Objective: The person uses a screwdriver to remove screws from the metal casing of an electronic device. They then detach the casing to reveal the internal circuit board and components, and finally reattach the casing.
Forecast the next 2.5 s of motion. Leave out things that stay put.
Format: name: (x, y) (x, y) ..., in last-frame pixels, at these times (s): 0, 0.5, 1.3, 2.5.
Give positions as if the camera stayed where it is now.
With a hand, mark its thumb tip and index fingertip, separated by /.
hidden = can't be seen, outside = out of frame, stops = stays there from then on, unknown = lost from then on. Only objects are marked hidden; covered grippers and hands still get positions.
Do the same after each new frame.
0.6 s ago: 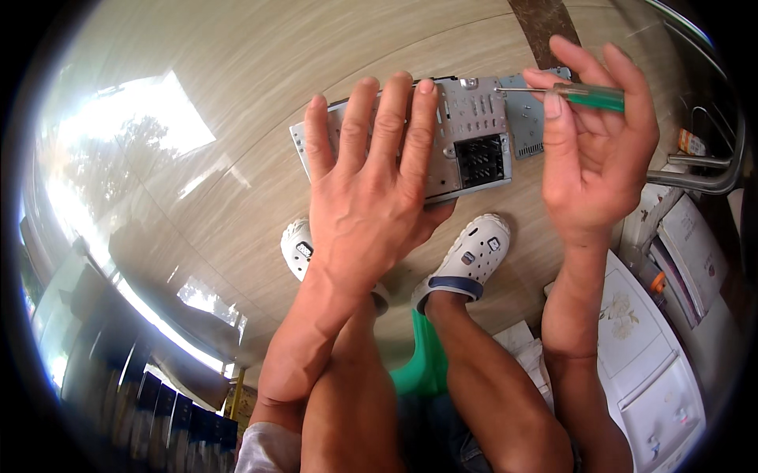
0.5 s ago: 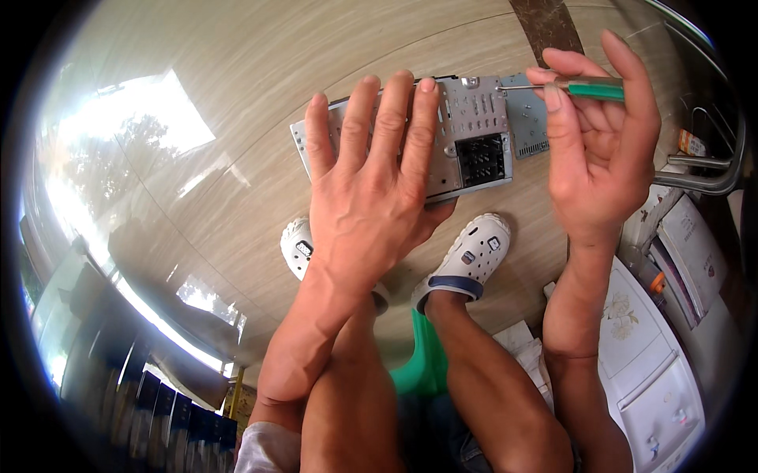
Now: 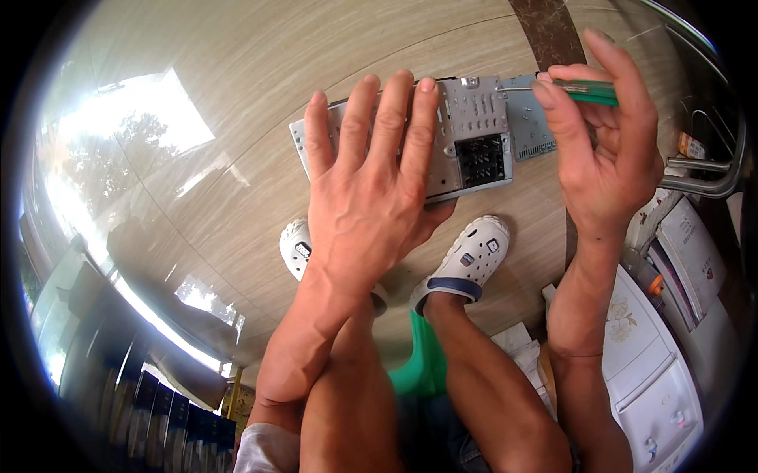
right hand: (552, 93)/(594, 31) (562, 87)/(588, 31) (549, 94)/(582, 30) (559, 82)/(579, 16)

